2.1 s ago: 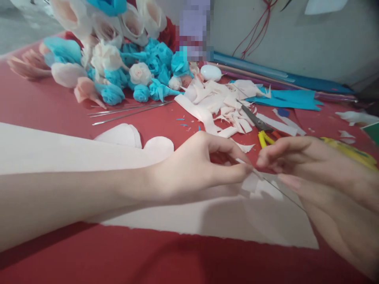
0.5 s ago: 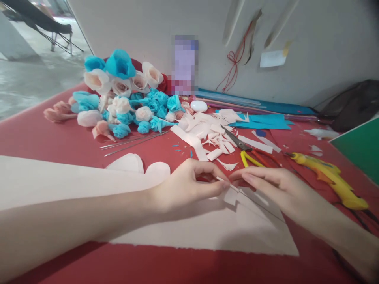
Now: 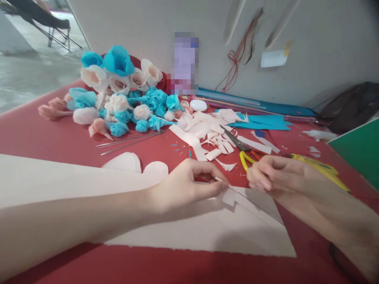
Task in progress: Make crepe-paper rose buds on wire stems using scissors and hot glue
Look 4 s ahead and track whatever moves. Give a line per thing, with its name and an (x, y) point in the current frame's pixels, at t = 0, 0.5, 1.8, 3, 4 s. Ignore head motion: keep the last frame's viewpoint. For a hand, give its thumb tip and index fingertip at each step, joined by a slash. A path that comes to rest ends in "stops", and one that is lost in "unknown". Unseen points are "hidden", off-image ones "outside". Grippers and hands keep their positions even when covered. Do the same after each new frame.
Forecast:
right hand: (264, 169)/(270, 185) (255, 165)/(249, 171) (250, 173)/(250, 162) (250, 171)/(250, 159) (251, 169)/(255, 162)

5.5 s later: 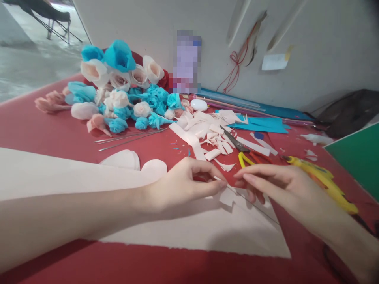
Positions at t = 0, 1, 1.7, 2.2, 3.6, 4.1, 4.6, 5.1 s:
wire stem with pale pink crepe-paper tip: (238, 194) (236, 195) (236, 194) (235, 193) (231, 195) stops
left hand: (224, 185)/(226, 192) (225, 187)/(229, 194) (226, 191)/(234, 196) (228, 187)/(229, 197) (223, 193)/(227, 196) (222, 193)/(230, 193) (224, 192)/(229, 195) (223, 194)/(229, 197)
right hand: (244, 176)/(237, 183) (232, 193)/(233, 200) (233, 196)/(236, 198) (236, 199)/(238, 201) (235, 197)/(231, 201) (234, 195)/(231, 202) (237, 192)/(233, 202) (233, 196)/(231, 204)

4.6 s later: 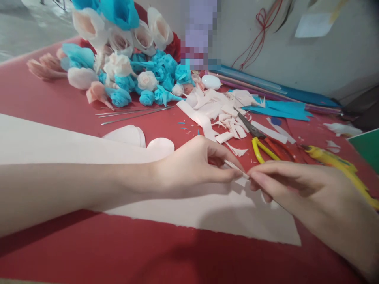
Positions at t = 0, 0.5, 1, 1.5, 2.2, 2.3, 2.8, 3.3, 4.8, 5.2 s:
wire stem with pale pink crepe-paper tip: (247, 177) (245, 178) (247, 178) (245, 181) (256, 177) (259, 176) (248, 178) (249, 180) hidden hidden
left hand: (238, 175)/(243, 179) (237, 177)/(243, 181) (244, 177)/(244, 184) (236, 180)/(242, 184) (240, 173)/(242, 177) (240, 174)/(244, 176) (246, 177)/(244, 182) (242, 177)/(244, 182) unknown
right hand: (254, 176)/(248, 186) (249, 180)/(244, 189) (253, 181)/(248, 189) (249, 181)/(244, 186) (256, 180)/(258, 188) (258, 179)/(261, 189) (249, 183)/(248, 190) (252, 174)/(253, 195) unknown

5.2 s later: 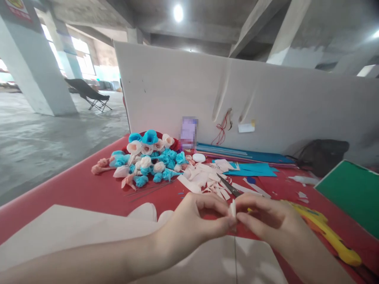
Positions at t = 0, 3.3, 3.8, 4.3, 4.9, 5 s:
wire stem with pale pink crepe-paper tip: (235, 221) (241, 213) (245, 206) (248, 191) stops
left hand: (240, 220)/(240, 231) (244, 230)/(248, 244) (234, 216)/(237, 229) (194, 192)/(202, 189) (199, 200)/(196, 205) (199, 201)/(195, 206)
right hand: (239, 213)/(234, 219) (251, 207)/(251, 212) (261, 192)/(255, 196) (258, 191)/(260, 193) stops

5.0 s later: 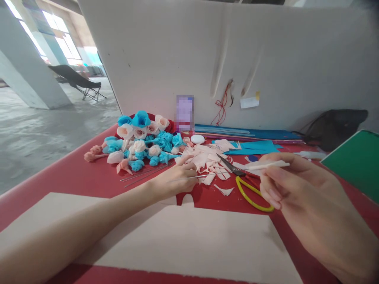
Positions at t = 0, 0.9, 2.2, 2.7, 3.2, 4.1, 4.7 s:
wire stem with pale pink crepe-paper tip: (246, 169) (244, 168) (238, 169) (223, 191) (219, 188) (214, 172) (209, 171)
left hand: (196, 181)/(192, 187) (199, 181)/(193, 187) (195, 177)/(193, 174) (233, 197)/(239, 195) (233, 194)/(240, 193) (219, 178)/(225, 194) (218, 178)/(223, 189)
right hand: (262, 167)/(264, 168) (259, 165)/(259, 167) (257, 165)/(256, 167) (238, 189)/(240, 191) (235, 187)/(237, 194) (216, 189)/(210, 190) (227, 182)/(217, 187)

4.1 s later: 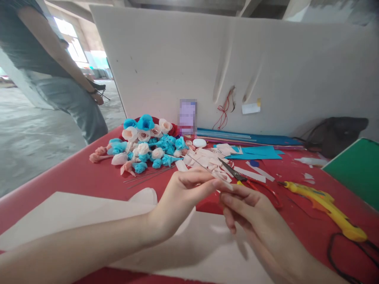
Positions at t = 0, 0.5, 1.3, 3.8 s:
wire stem with pale pink crepe-paper tip: (217, 177) (212, 175) (229, 166) (227, 175)
left hand: (222, 182)/(228, 198) (221, 182)/(226, 193) (212, 204)/(222, 218) unknown
right hand: (219, 193)/(213, 194) (230, 187)/(220, 191) (236, 181)/(233, 196) (235, 182)/(235, 201)

